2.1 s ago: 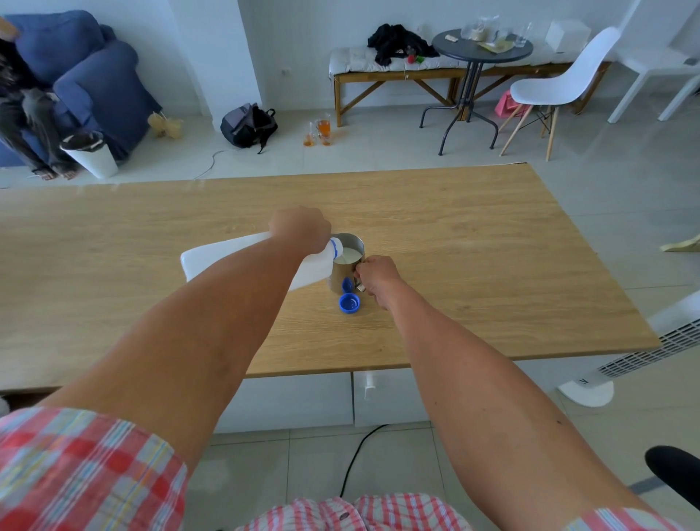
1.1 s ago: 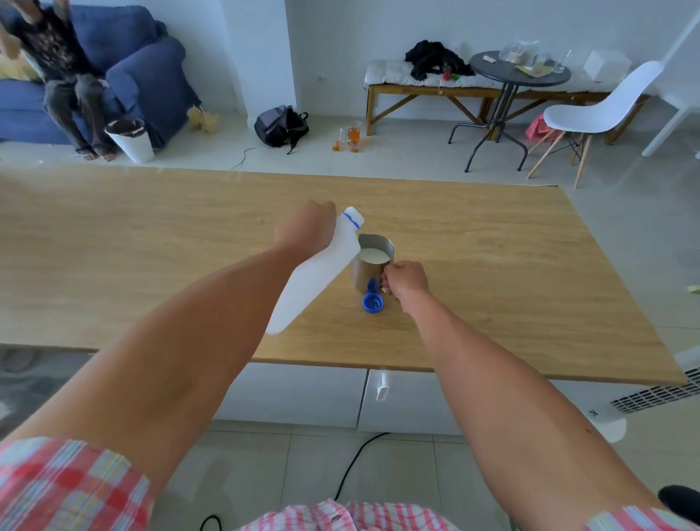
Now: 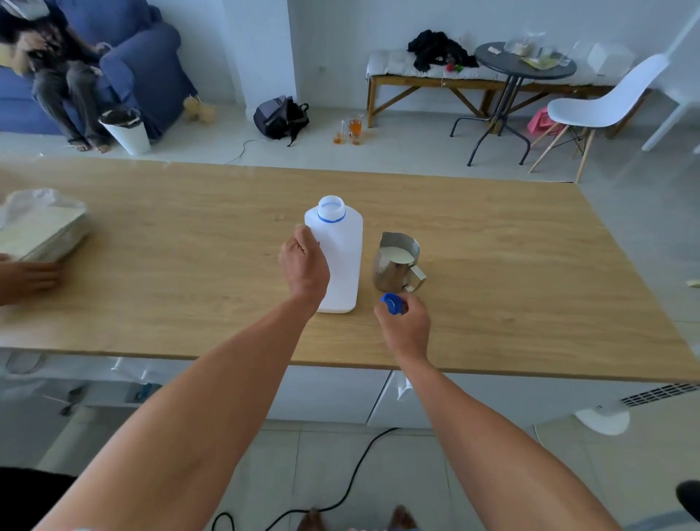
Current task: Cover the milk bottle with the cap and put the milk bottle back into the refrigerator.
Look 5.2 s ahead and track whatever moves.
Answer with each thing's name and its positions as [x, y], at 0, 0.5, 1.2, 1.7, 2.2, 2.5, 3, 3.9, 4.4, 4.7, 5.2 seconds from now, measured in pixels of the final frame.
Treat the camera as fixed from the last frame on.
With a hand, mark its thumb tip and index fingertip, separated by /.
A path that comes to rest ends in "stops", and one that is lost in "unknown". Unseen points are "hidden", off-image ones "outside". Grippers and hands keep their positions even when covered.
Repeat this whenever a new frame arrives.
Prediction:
white plastic milk bottle: [337, 258] [337, 263] [338, 263] [339, 266] [341, 264] [339, 264] [338, 263] [342, 259] [351, 263] [319, 278] [126, 451]
blue bottle cap: [394, 303] [354, 185] [332, 208] [325, 218] [329, 207] [326, 204] [329, 212] [337, 193] [332, 202] [284, 216] outside
left hand: [300, 233]/[311, 253] [303, 237]/[312, 259] [301, 236]/[313, 259] [302, 239]/[315, 257] [299, 238]/[315, 260] [296, 236]/[313, 256] [302, 237]/[309, 256] [304, 222]/[305, 249] [318, 240]/[326, 260] [278, 264]/[299, 282] outside/[73, 505]
right hand: [379, 308]/[388, 307] [343, 191]/[366, 184] [337, 217]/[320, 203] [320, 187]/[349, 205] [314, 208]/[355, 212] [314, 198]/[350, 214] [325, 194]/[355, 210] [364, 268]/[344, 272] [371, 271]/[353, 285] [338, 280]/[320, 301] [167, 408]/[160, 440]

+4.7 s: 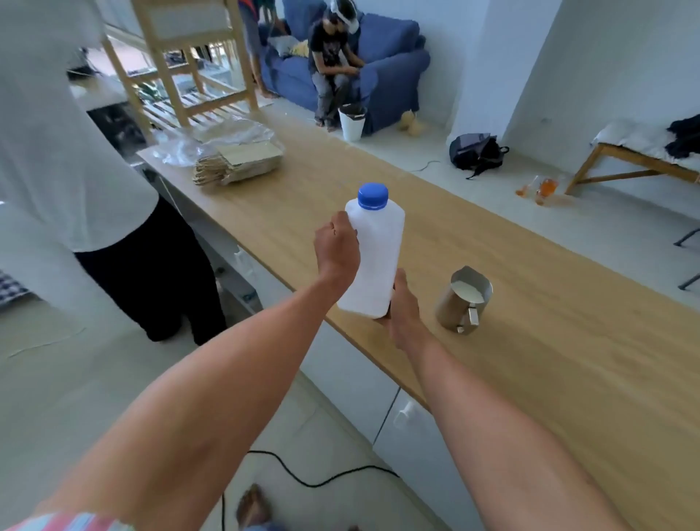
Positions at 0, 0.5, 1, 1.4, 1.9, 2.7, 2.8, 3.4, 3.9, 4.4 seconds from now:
white plastic milk bottle: [373, 256] [191, 272] outside outside hidden hidden hidden hidden hidden hidden
blue bottle cap: [373, 195] [164, 204] outside outside hidden hidden hidden hidden hidden hidden
left hand: [341, 221]/[344, 240] [129, 237]/[152, 265] outside unknown
right hand: [394, 272]/[372, 282] [227, 270]/[216, 290] outside outside unknown

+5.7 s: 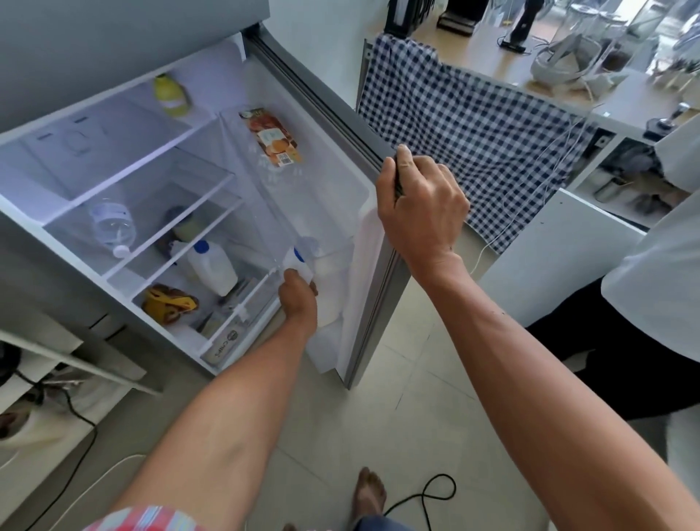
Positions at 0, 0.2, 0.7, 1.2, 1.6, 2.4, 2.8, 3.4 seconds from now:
white plastic milk bottle: [301, 274] [325, 282] [308, 296] hidden hidden hidden hidden hidden
blue bottle cap: [305, 250] [323, 244] [308, 252] hidden hidden hidden hidden hidden
gray refrigerator door: [334, 224] [334, 228] [324, 252] [240, 296] [224, 278] [240, 219] [230, 217] [220, 222]
left hand: [296, 276]/[311, 283] [308, 274]/[321, 286] [264, 267]/[275, 273] [165, 247]/[184, 259] [55, 237]/[88, 250] [77, 202]/[2, 175] [50, 191]/outside [117, 266]/[72, 249]
right hand: [396, 155]/[405, 147] [397, 157]/[406, 149] [377, 166]/[386, 159] [239, 208]/[243, 186] [180, 192]/[176, 159] [138, 181]/[94, 134] [127, 179]/[79, 128] [150, 146]/[130, 130]

